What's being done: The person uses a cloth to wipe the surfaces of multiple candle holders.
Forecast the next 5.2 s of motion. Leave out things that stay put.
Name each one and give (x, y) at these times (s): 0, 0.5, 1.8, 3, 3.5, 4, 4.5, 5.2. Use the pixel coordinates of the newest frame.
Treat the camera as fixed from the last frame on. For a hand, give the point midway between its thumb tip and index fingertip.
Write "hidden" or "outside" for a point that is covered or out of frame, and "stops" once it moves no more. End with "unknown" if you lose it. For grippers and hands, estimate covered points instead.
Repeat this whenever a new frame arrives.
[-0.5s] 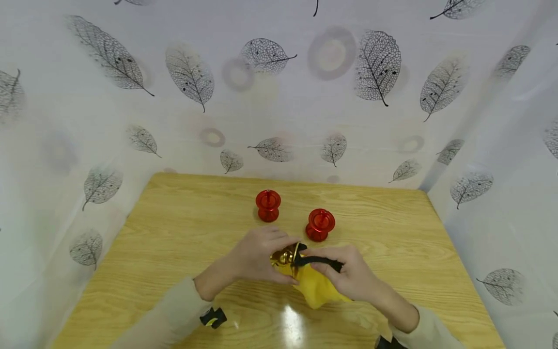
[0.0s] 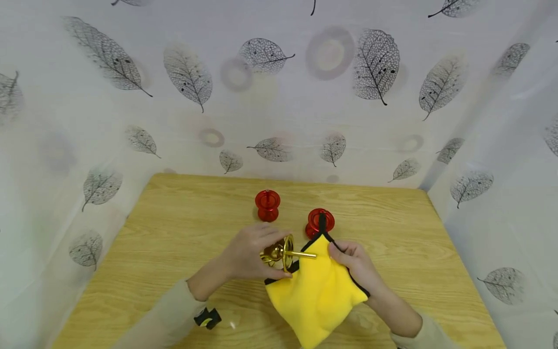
gold candle holder: (278, 252) (286, 256) (291, 250) (291, 254) (296, 252) (292, 256) (294, 253) (296, 251)
yellow cloth with black trim: (317, 291) (319, 291) (325, 264) (314, 258) (326, 276) (314, 257) (326, 278) (324, 254)
left hand: (293, 258) (299, 261) (305, 251) (305, 254) (312, 255) (308, 257) (310, 257) (306, 246)
right hand: (324, 253) (323, 252) (323, 244) (315, 264) (314, 261) (317, 265) (315, 265) (327, 249)

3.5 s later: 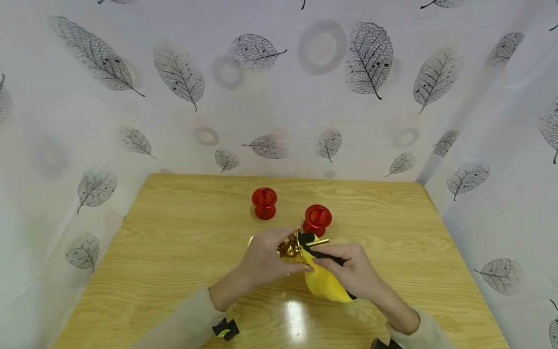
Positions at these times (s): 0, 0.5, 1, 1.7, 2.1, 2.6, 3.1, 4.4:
yellow cloth with black trim: (323, 272) (310, 254) (322, 275) (320, 250) (313, 247) (315, 257) (319, 261) (315, 251)
left hand: (308, 252) (304, 254) (306, 254) (302, 244) stops
right hand: (310, 258) (313, 262) (311, 262) (323, 246) (312, 261) (316, 253) (315, 255) (317, 258)

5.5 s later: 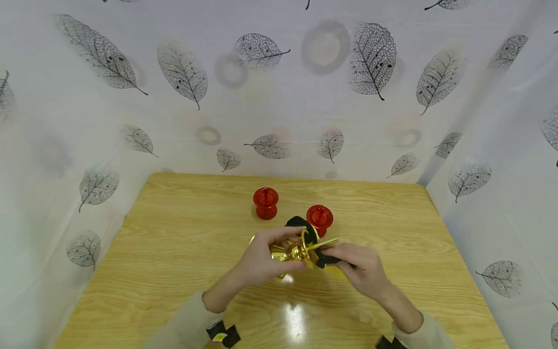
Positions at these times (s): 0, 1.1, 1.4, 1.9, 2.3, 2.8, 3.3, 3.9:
gold candle holder: (296, 252) (302, 256) (296, 258) (302, 267) (306, 268) (303, 266) (304, 268) (310, 266)
yellow cloth with black trim: (320, 252) (310, 233) (309, 242) (312, 250) (315, 288) (311, 250) (316, 256) (317, 292)
left hand: (306, 248) (306, 257) (301, 259) (304, 271) (306, 273) (304, 270) (304, 272) (311, 270)
right hand: (328, 259) (324, 240) (319, 257) (321, 257) (324, 249) (319, 255) (320, 254) (332, 249)

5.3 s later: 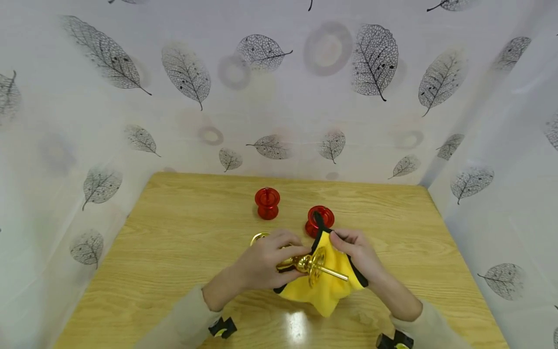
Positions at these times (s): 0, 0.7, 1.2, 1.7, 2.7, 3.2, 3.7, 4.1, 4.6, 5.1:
gold candle holder: (305, 264) (305, 248) (306, 252) (293, 231) (301, 228) (308, 232) stops
yellow cloth with black trim: (326, 281) (324, 284) (327, 282) (326, 260) (319, 249) (319, 264) (322, 258) stops
left hand: (308, 265) (306, 250) (307, 257) (296, 236) (304, 230) (309, 232) (310, 231) (309, 232) (309, 231) (305, 227)
right hand: (328, 243) (328, 237) (329, 242) (332, 233) (321, 228) (320, 232) (325, 231) stops

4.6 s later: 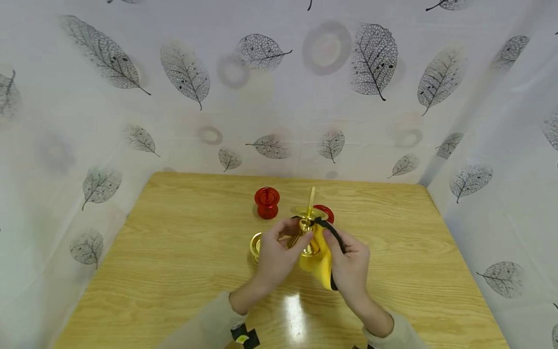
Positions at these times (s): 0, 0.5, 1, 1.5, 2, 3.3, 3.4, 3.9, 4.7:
left hand: (309, 230) (305, 226) (304, 225) (302, 222) (305, 224) (302, 224) (300, 223) (307, 227) (303, 223)

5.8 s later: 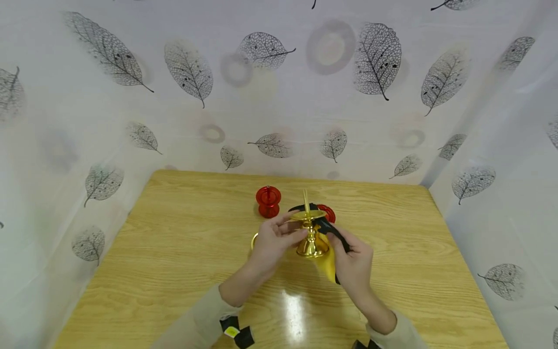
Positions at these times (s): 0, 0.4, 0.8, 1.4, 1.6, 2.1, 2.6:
gold candle holder: (310, 231) (310, 232) (306, 229) (296, 230) (276, 220) (239, 213) hidden
yellow cloth with black trim: (328, 251) (328, 253) (330, 232) (340, 253) (349, 251) (364, 250) hidden
left hand: (305, 223) (309, 224) (305, 221) (292, 221) (272, 214) (233, 209) unknown
right hand: (327, 230) (324, 232) (318, 239) (348, 233) (361, 230) (380, 223) unknown

